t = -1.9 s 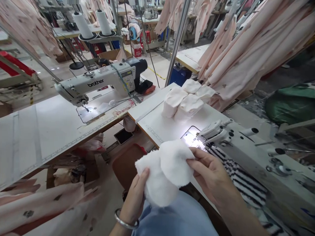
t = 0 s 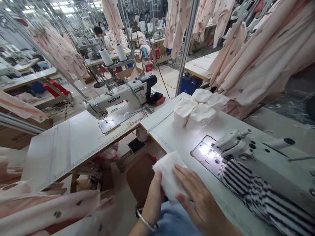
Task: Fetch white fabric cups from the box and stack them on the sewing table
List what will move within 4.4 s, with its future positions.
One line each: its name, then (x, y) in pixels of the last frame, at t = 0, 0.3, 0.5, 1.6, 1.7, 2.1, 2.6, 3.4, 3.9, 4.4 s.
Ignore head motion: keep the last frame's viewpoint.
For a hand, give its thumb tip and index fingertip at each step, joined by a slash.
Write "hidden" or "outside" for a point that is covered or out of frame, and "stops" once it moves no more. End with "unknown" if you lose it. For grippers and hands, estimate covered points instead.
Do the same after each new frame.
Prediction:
white fabric cup piece: (171, 172) (176, 172) (178, 170) (185, 160) (187, 160) (200, 153) (197, 154) (206, 155) (180, 165) (178, 168)
white fabric cup piece: (170, 180) hidden hidden (176, 182) (177, 182) (187, 176) (179, 178) (164, 179) hidden hidden
left hand: (158, 170)/(168, 164) (164, 174)/(163, 163) (150, 162)/(155, 157) (170, 174)/(173, 163) (171, 175)/(174, 165) (173, 178)/(178, 170) (172, 170)/(170, 162) (162, 167)/(153, 158) (173, 164)/(172, 164) (171, 168)/(171, 167)
right hand: (177, 194)/(175, 171) (180, 173)/(177, 161) (186, 168)/(177, 158) (188, 167)/(180, 154) (184, 172)/(179, 154) (195, 159)/(192, 147) (195, 159)/(193, 147) (212, 145)/(202, 137) (188, 159)/(183, 145) (192, 155)/(192, 154)

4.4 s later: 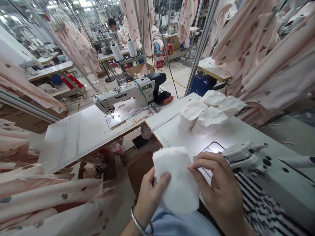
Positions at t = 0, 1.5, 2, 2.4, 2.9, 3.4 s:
white fabric cup piece: (176, 178) (170, 173) (212, 110) (213, 108) (216, 111) (216, 111)
white fabric cup piece: hidden hidden (166, 172) (167, 170) (170, 167) (173, 168)
left hand: (170, 174)/(171, 171) (165, 167)/(166, 163) (163, 164)/(165, 163) unknown
right hand: (193, 165)/(193, 164) (182, 170)/(178, 167) (223, 110)/(223, 109) (221, 106)/(224, 105) (195, 148)/(183, 145) (191, 171)/(188, 160)

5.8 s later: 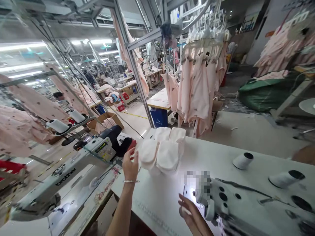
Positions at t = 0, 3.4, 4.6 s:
tall stack of white fabric cups: (168, 161) (195, 145) (190, 145)
right hand: (185, 208)/(180, 197) (196, 154)/(201, 152) (170, 173)/(173, 168)

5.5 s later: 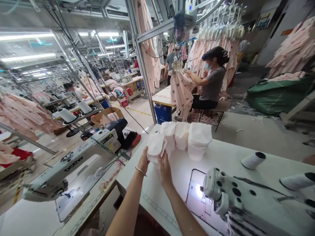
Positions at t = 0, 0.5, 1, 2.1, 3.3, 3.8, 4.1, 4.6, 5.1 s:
short stack of white fabric cups: (156, 147) (152, 145) (166, 154) (175, 160) hidden (176, 157) stops
small bundle of white fabric cups: hidden hidden hidden hidden (205, 132) (199, 132) (201, 134) (188, 126) (175, 144)
left hand: (147, 146)/(152, 146) (144, 148)/(149, 145) (157, 155)/(158, 151) (161, 155)/(155, 147) unknown
right hand: (158, 154)/(162, 148) (152, 156)/(160, 147) (170, 166)/(176, 157) (180, 161)/(185, 157) (218, 117)/(216, 118) (208, 124)/(208, 126) (211, 124)/(210, 126) (197, 119)/(195, 121) (182, 179)/(183, 167)

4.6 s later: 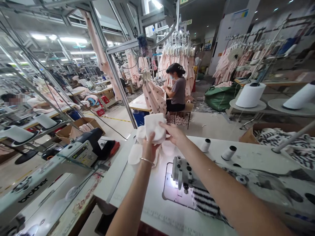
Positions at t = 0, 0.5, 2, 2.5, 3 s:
small bundle of white fabric cups: (155, 128) (149, 146) (134, 152) (135, 150) (136, 153)
left hand: (154, 132)/(154, 129) (145, 153)/(146, 152) (127, 147)/(129, 148) (128, 149)/(129, 149) (130, 155)/(128, 151)
right hand: (160, 122)/(160, 123) (152, 172)/(154, 163) (158, 185)/(156, 173) (149, 160)/(151, 158) (152, 152)/(154, 153)

